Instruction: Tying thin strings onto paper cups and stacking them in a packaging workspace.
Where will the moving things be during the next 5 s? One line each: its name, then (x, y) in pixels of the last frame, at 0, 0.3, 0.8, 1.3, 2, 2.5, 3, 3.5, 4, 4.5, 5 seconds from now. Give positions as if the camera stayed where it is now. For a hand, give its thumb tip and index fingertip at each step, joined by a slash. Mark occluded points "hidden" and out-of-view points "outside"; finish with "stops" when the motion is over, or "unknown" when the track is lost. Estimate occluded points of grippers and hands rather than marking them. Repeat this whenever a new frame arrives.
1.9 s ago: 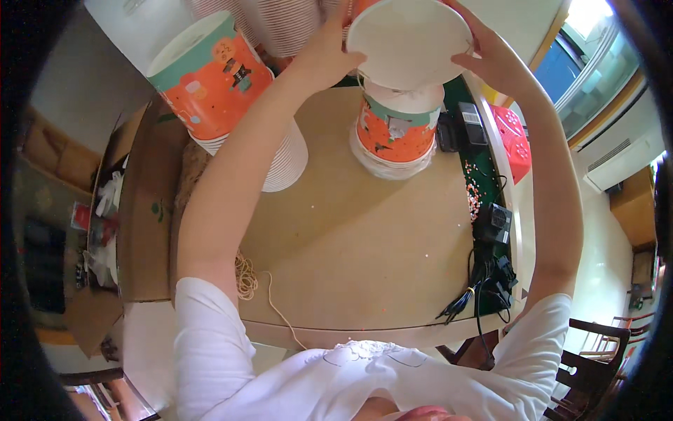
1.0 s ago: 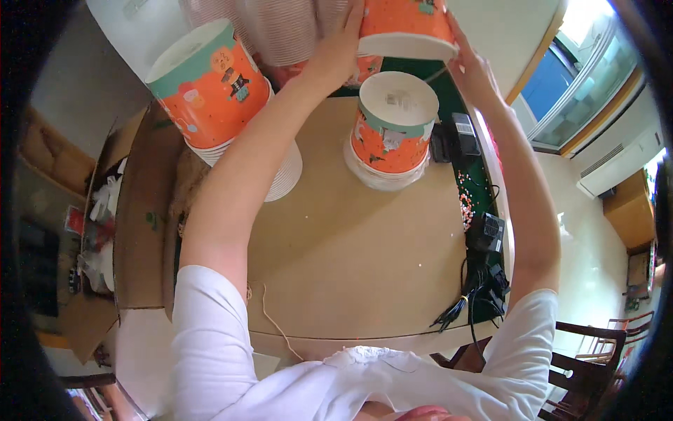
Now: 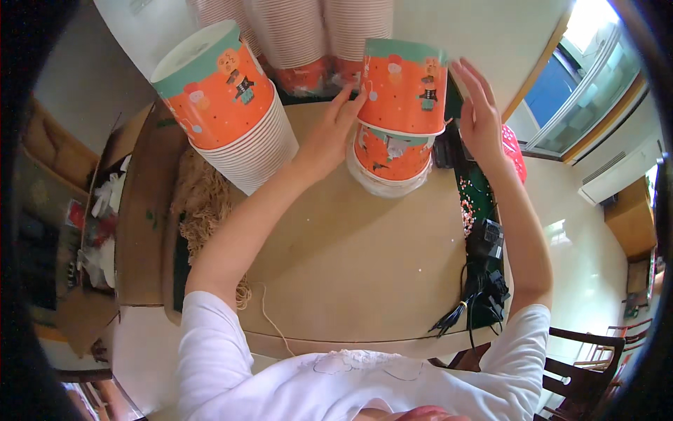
orange paper cup with string: (403, 86) (404, 97) (395, 125) stops
left hand: (342, 133)/(364, 92) (356, 151)/(374, 108) (301, 263)/(304, 236) (296, 314)/(286, 291) (285, 317)/(284, 311) (286, 321)/(285, 316) (288, 323)/(287, 318) (246, 389)/(251, 390) (198, 409)/(198, 402) (253, 308)/(255, 301) (271, 308)/(271, 300)
right hand: (467, 104)/(452, 67) (454, 83)/(433, 57) (427, 139)/(414, 123) (364, 213)/(356, 199) (348, 296)/(341, 292) (390, 253)/(386, 246) (387, 333)/(380, 312) (404, 318)/(403, 295) (382, 337)/(374, 314) (382, 305)/(383, 280) (361, 264)/(363, 239)

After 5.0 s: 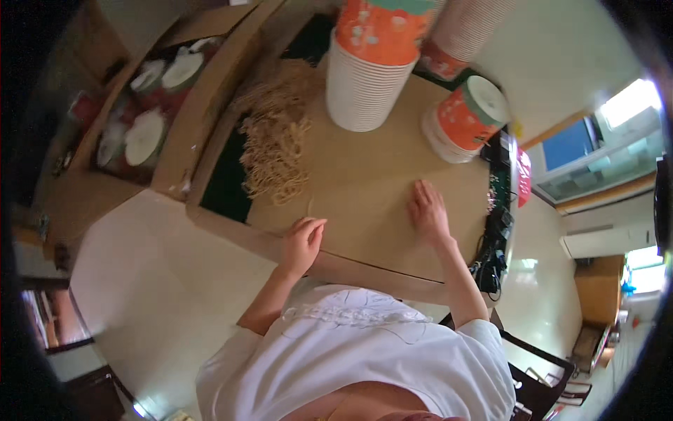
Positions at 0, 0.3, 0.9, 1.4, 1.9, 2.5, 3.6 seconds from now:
left hand: (320, 223)/(322, 216) (393, 188)/(380, 158) (438, 178)/(441, 163) (416, 201)/(425, 187) (360, 229)/(367, 208) (365, 220)/(366, 200) outside
right hand: (407, 208)/(412, 188) (439, 243)/(448, 222) (438, 210)/(442, 188) (443, 226)/(445, 200) (452, 233)/(462, 212) (469, 193)/(472, 184) (438, 18)/outside

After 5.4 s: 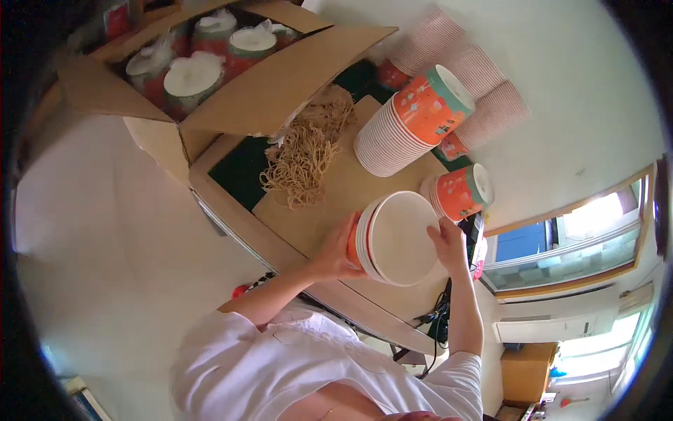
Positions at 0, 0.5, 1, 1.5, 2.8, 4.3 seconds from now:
short stack of orange paper cups: (360, 240) (367, 243) (381, 213) (390, 203) (383, 226) (375, 231)
short stack of orange paper cups: (400, 238) (412, 243) (516, 224) (444, 242) stops
orange paper cup with green band: hidden hidden hidden hidden (496, 88) (393, 216)
left hand: (369, 272)/(358, 213) (371, 276)/(366, 211) (364, 252)/(349, 193) (372, 208)/(356, 173) (369, 193)/(362, 179) (374, 193)/(373, 187)
right hand: (429, 230)/(435, 232) (442, 235)/(442, 234) (522, 234)/(519, 232) (475, 247)/(474, 251) (487, 100)/(489, 88) (390, 243)/(386, 223)

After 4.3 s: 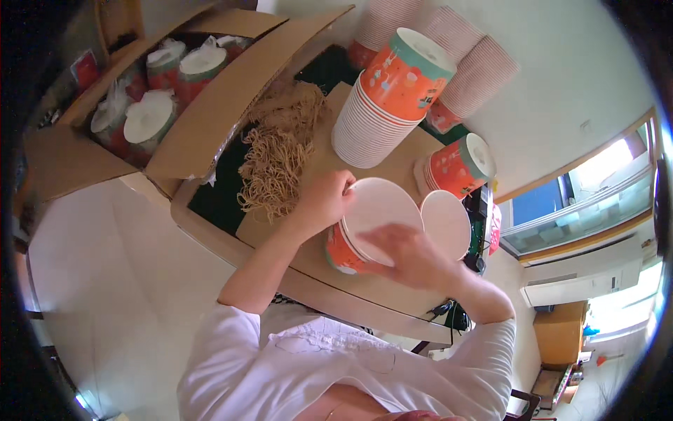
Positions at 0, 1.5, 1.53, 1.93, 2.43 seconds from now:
short stack of orange paper cups: (363, 234) (375, 217) stops
orange paper cup with green band: (376, 216) (442, 60) (442, 59) (441, 71) (412, 65)
left hand: (354, 193)/(352, 185) (323, 243)/(295, 193) (324, 243)/(295, 193) (424, 109)/(397, 42) (369, 98)/(357, 63)
right hand: (375, 249)/(368, 227) (471, 65)/(457, 58) (470, 66)/(457, 59) (482, 55)/(473, 45) (434, 39)/(425, 29)

